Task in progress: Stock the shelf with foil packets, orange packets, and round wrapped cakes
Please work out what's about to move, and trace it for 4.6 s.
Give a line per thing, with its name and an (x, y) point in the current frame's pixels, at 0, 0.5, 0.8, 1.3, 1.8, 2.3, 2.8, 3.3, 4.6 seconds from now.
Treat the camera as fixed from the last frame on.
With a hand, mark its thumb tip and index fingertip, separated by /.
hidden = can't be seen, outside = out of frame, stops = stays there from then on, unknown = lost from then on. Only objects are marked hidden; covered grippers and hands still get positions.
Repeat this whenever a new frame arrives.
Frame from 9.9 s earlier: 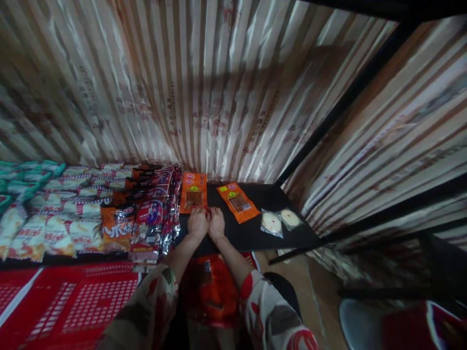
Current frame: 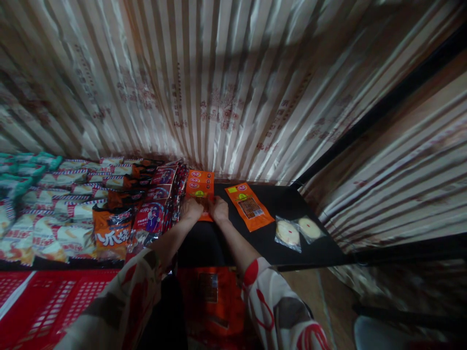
left hand: (198, 206)/(196, 205) (205, 202)/(203, 196) (206, 202)/(204, 194) (206, 203)/(204, 195) (206, 203)/(203, 195) (206, 202)/(203, 195) (206, 200)/(202, 195) (206, 202)/(202, 195) (214, 270)/(216, 265)
right hand: (209, 201)/(211, 201) (209, 200)/(211, 201) (209, 200)/(212, 201) (211, 200)/(212, 197) (208, 197)/(206, 189) (206, 198)/(208, 189) (206, 197)/(208, 189) (208, 198)/(208, 191) (219, 260)/(210, 251)

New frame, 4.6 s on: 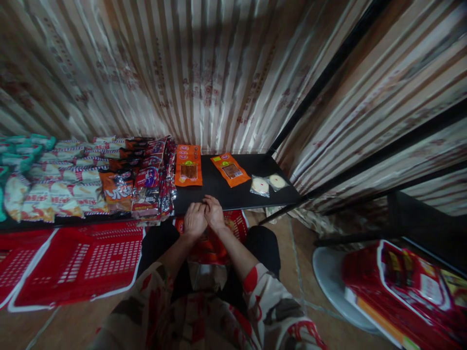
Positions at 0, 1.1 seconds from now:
left hand: (204, 211)/(206, 209) (208, 244)/(209, 233)
right hand: (208, 206)/(201, 201) (205, 231)/(203, 227)

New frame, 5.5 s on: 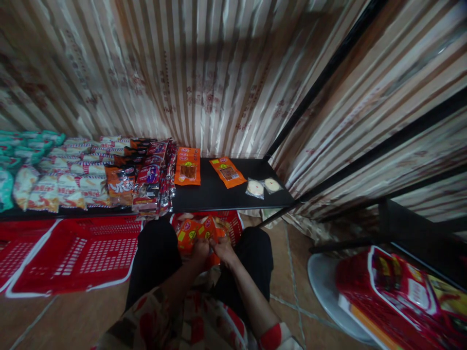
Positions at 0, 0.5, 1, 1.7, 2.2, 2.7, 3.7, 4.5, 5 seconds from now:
orange snack packet: (209, 239) (210, 239) (212, 240) (208, 240) (210, 241) (206, 228) (193, 193) (191, 181) (190, 176)
right hand: (212, 239)/(211, 247) (211, 248)/(209, 251) (208, 248)/(206, 246) (215, 244)/(223, 231) (221, 241)/(222, 241) (218, 225)/(218, 226) (205, 192)/(203, 192) (202, 182)/(202, 178) (201, 177)/(202, 173)

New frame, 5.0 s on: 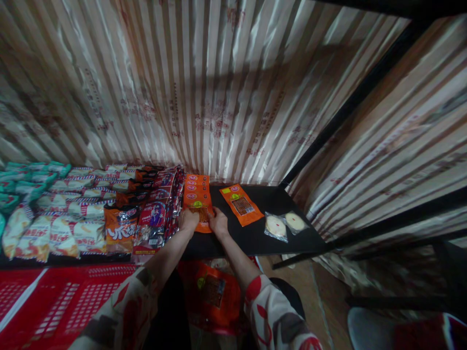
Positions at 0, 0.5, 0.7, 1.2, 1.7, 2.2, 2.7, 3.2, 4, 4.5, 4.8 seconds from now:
right hand: (211, 214)/(211, 207) (209, 211)/(211, 206) (209, 211)/(212, 204) (209, 211)/(211, 205) (209, 211)/(212, 206) (208, 208)/(209, 204) (209, 209)/(210, 204) (211, 198)/(209, 192) (211, 193)/(208, 189) (212, 187)/(209, 182) (211, 188)/(208, 183)

